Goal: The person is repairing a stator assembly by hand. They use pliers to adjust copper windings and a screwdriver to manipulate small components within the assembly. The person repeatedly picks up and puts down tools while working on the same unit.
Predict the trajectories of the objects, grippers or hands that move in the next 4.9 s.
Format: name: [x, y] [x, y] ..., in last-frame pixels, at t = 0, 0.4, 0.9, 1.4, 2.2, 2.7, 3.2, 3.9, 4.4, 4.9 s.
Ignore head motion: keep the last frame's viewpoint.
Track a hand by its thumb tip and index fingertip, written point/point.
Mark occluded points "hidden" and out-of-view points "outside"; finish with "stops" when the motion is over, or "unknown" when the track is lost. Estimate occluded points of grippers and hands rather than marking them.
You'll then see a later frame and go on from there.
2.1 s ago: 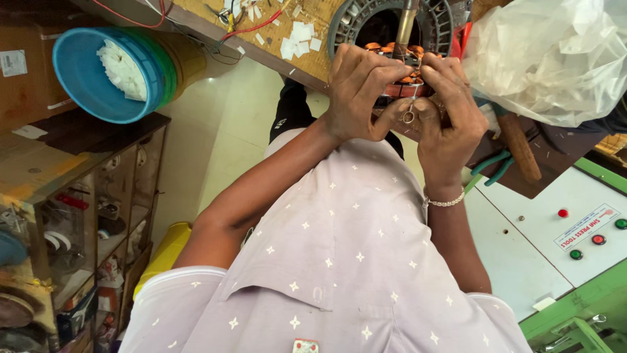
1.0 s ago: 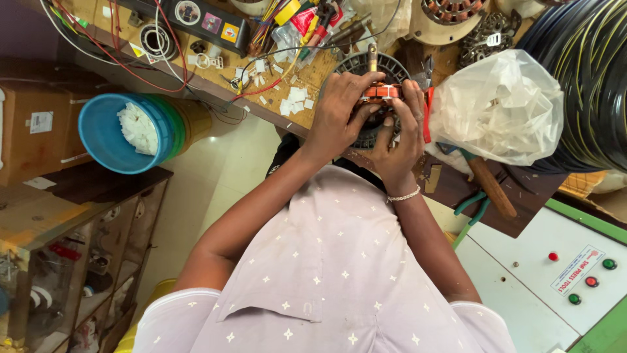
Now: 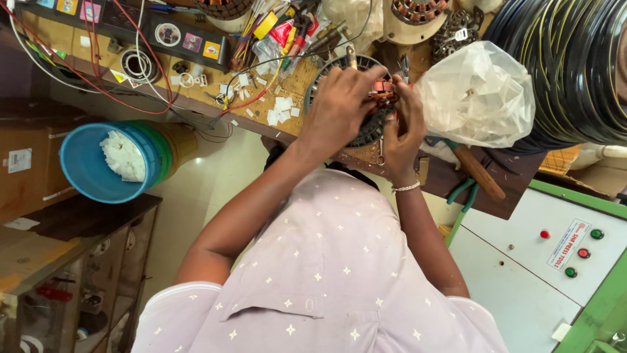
copper-wound stator with shaft: [374, 93] [352, 91] [347, 88] [348, 95] [345, 105] [369, 86] stops
steel scissors: [380, 150] hidden hidden hidden hidden [398, 135] [397, 139] [403, 175] [404, 154] [402, 136]
small white insulation paper piece: hidden hidden hidden hidden hidden hidden [282, 112] [314, 83] [408, 103] [401, 93]
left hand: [373, 103]/[384, 65] [351, 105]/[347, 65] [359, 102]/[360, 64] [361, 110]/[357, 75] [337, 117]/[335, 76] [273, 123]/[269, 100] [270, 124]/[279, 113] [306, 84]/[309, 71] [406, 97]/[408, 90] [398, 85]/[400, 81]
right hand: [393, 118]/[401, 82] [372, 111]/[378, 84] [373, 105]/[368, 90] [364, 95]/[371, 95] [364, 123]/[369, 112] [396, 143]/[407, 134] [397, 152]/[409, 141] [391, 190]/[394, 170] [382, 209]/[370, 169] [375, 190]/[370, 163]

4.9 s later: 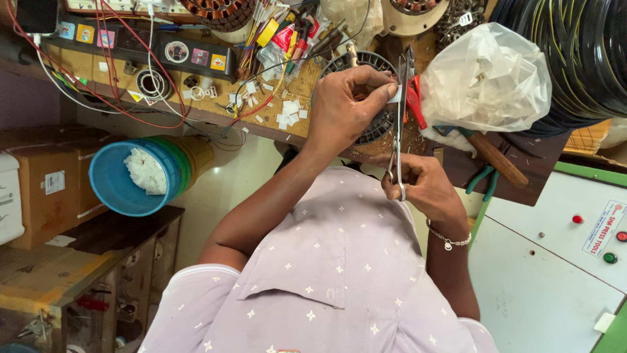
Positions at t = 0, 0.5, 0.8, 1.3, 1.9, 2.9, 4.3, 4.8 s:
steel scissors: [400, 135] [399, 126] [419, 123] [382, 134] [381, 137] [386, 135] hidden [362, 147]
small white insulation paper piece: [395, 94] [386, 74] [373, 93] [376, 92] [373, 99] [368, 102] [356, 139] [354, 124]
left hand: [391, 87]/[393, 83] [383, 67]/[387, 65] [369, 91]/[368, 88] [371, 89]/[374, 83] [371, 92]/[372, 93] [369, 91]/[368, 94] [349, 137]/[351, 135] [343, 124]/[343, 119]
right hand: [380, 190]/[374, 164] [383, 184]/[381, 175] [391, 183]/[383, 152] [367, 204]/[360, 166] [369, 200]/[361, 165] [374, 184]/[371, 170] [358, 141]/[363, 135] [359, 125]/[361, 119]

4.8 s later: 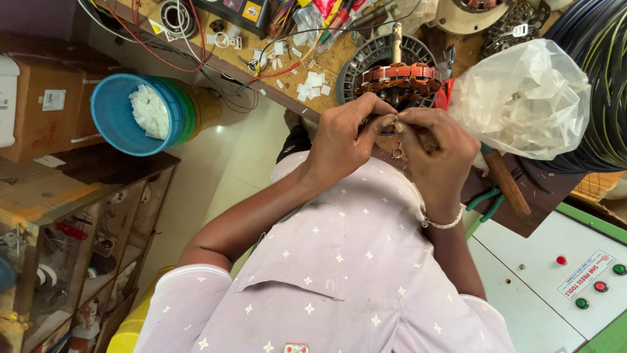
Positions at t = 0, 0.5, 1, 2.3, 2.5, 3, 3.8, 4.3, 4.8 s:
copper-wound stator with shaft: [397, 80] [397, 80] [397, 80] [397, 80] [397, 80] [397, 80] [398, 97] [397, 91] [397, 91]
small white insulation paper piece: [396, 120] hidden hidden hidden hidden hidden [443, 103] [414, 99] [410, 96]
left hand: [385, 118]/[387, 112] [393, 117]/[394, 104] [405, 130]/[409, 117] [385, 134]/[386, 128] [384, 128]/[385, 121] [386, 147]/[392, 129] [393, 124]/[398, 73] [403, 105]/[413, 75] [404, 104]/[412, 76]
right hand: [400, 123]/[405, 116] [410, 106]/[411, 108] [419, 124]/[422, 113] [396, 130]/[396, 123] [393, 124]/[396, 119] [392, 132]/[393, 127] [444, 101]/[451, 101] [419, 98]/[425, 98] [423, 102]/[419, 99]

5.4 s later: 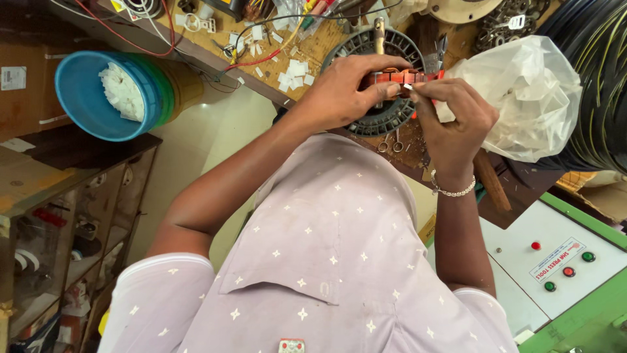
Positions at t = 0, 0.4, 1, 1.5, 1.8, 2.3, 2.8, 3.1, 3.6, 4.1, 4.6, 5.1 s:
copper-wound stator with shaft: [390, 79] [395, 76] [394, 75] [380, 87] [371, 83] [358, 77] [356, 72] [363, 75] [374, 76] [374, 68] [374, 73] [369, 77]
small white insulation paper piece: [408, 86] [404, 82] [400, 84] [395, 95] [381, 91] [366, 87] [364, 82] [370, 84] [381, 88] [389, 76] [389, 79] [381, 83]
left hand: [395, 89]/[405, 65] [396, 88]/[403, 60] [398, 88]/[405, 56] [389, 111]/[383, 71] [380, 97]/[367, 60] [366, 91]/[354, 52] [362, 82]/[351, 50] [363, 86]/[362, 51] [374, 90]/[372, 46] [382, 75]/[373, 58] [386, 89]/[378, 50] [380, 88]/[367, 56]
right hand: [415, 91]/[420, 85] [412, 89]/[416, 85] [406, 86]/[405, 80] [388, 99]/[405, 68] [375, 96]/[390, 64] [362, 90]/[376, 60] [367, 81]/[374, 55] [370, 90]/[385, 59] [387, 93]/[384, 56] [395, 80]/[390, 49] [387, 89]/[392, 48] [378, 86]/[389, 56]

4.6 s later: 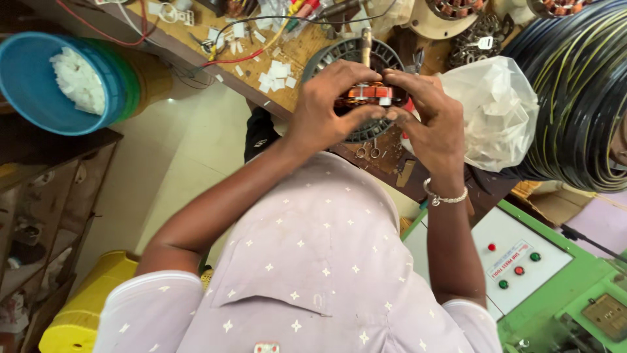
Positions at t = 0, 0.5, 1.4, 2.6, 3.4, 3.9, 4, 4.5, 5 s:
small white insulation paper piece: [385, 101] [377, 104] [373, 116] [377, 119] hidden hidden hidden hidden hidden
left hand: [383, 110]/[377, 73] [375, 108]/[365, 78] [374, 118]/[365, 90] [378, 122]/[369, 93] [372, 121]/[372, 89] [375, 129]/[374, 98] [374, 129]/[372, 99] [375, 128]/[370, 99] [379, 123]/[369, 96]
right hand: [381, 110]/[388, 72] [374, 107]/[385, 78] [370, 115]/[381, 92] [376, 120]/[387, 98] [368, 118]/[383, 93] [372, 125]/[383, 104] [373, 127]/[382, 105] [374, 124]/[383, 105] [379, 115]/[384, 100]

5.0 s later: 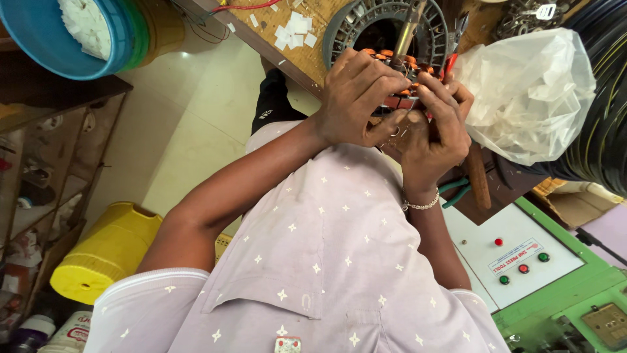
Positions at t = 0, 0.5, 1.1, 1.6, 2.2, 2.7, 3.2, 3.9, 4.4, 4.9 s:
copper-wound stator with shaft: [395, 80] [410, 90] [427, 70] [429, 79] [444, 111] [455, 106] [468, 113] [472, 89] [444, 62] [403, 18]
small white insulation paper piece: hidden hidden [434, 79] [429, 86] [437, 139] hidden hidden [431, 166] [482, 172] [441, 67]
left hand: [409, 114]/[404, 82] [411, 121]/[415, 87] [425, 86]/[444, 49] [420, 89]/[440, 60] [416, 127]/[487, 89] [430, 138]/[482, 142] [431, 139]/[486, 150] [456, 100]/[488, 89] [406, 101]/[471, 73] [390, 42]/outside
right hand: [409, 105]/[419, 89] [409, 113]/[442, 83] [433, 84]/[459, 54] [431, 86]/[463, 60] [455, 140]/[444, 128] [439, 151]/[428, 142] [457, 152]/[452, 133] [432, 174]/[438, 173] [483, 178]/[485, 170] [432, 58]/[438, 62]

